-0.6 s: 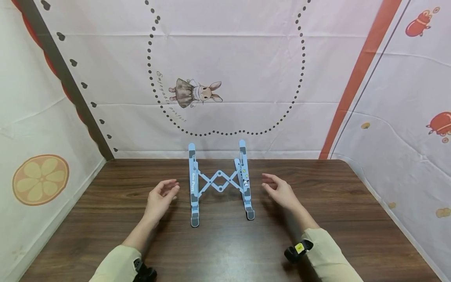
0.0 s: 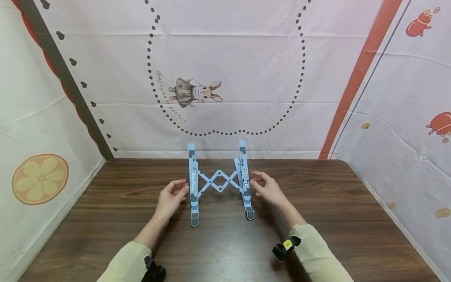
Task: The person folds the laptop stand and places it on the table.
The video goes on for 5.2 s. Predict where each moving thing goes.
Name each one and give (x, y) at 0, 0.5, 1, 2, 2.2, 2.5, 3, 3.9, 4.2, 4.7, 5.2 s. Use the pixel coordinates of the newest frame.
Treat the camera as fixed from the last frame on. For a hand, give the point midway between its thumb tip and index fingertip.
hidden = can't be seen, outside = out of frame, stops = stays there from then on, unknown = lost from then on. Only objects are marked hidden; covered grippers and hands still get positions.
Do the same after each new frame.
light blue folding laptop stand: (220, 181) (220, 181) (220, 182) (224, 181) (225, 182) stops
left hand: (184, 185) (186, 186) (189, 187) (193, 186) (195, 185) (198, 184) (198, 184) (199, 185) stops

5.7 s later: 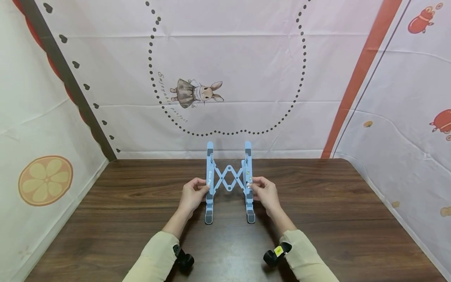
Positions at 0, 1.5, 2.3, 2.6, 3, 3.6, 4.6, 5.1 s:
left hand: (206, 186) (213, 187) (216, 187) (216, 187) (217, 187) (220, 187) (223, 188) (224, 188)
right hand: (247, 183) (240, 184) (238, 184) (237, 185) (236, 185) (235, 185) stops

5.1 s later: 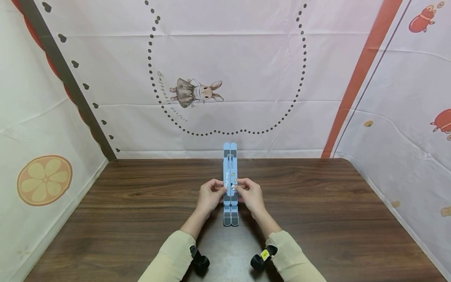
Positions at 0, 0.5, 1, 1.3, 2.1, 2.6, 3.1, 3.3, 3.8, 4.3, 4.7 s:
left hand: (223, 188) (223, 187) (223, 188) (223, 196) (228, 224) (230, 221) (225, 219) (223, 219) (218, 217) (213, 213) (209, 210)

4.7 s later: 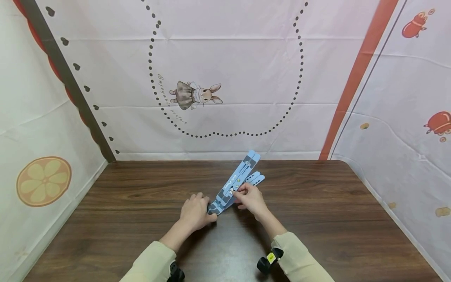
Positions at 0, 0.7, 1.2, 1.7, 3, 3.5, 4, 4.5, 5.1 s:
left hand: (208, 211) (206, 210) (205, 211) (205, 210) (200, 202) (199, 198) (198, 195) (196, 192) (195, 189)
right hand: (232, 194) (240, 188) (253, 170) (254, 159) (254, 163) (256, 166) (256, 170) (254, 171) (252, 172)

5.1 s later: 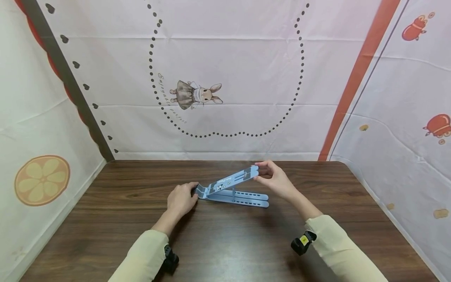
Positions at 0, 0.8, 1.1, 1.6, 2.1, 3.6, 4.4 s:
left hand: (194, 189) (207, 190) (211, 191) (212, 190) (211, 189) (206, 182) (205, 181)
right hand: (252, 172) (252, 173) (253, 173) (252, 173) (251, 174) (241, 175) (242, 176)

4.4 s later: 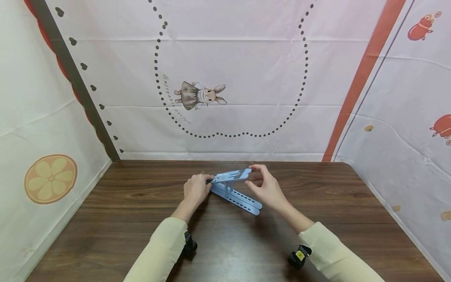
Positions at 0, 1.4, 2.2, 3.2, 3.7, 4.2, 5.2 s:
left hand: (209, 181) (209, 180) (210, 180) (214, 181) (216, 182) (216, 181) (220, 178)
right hand: (246, 176) (252, 207) (251, 212) (249, 217) unknown

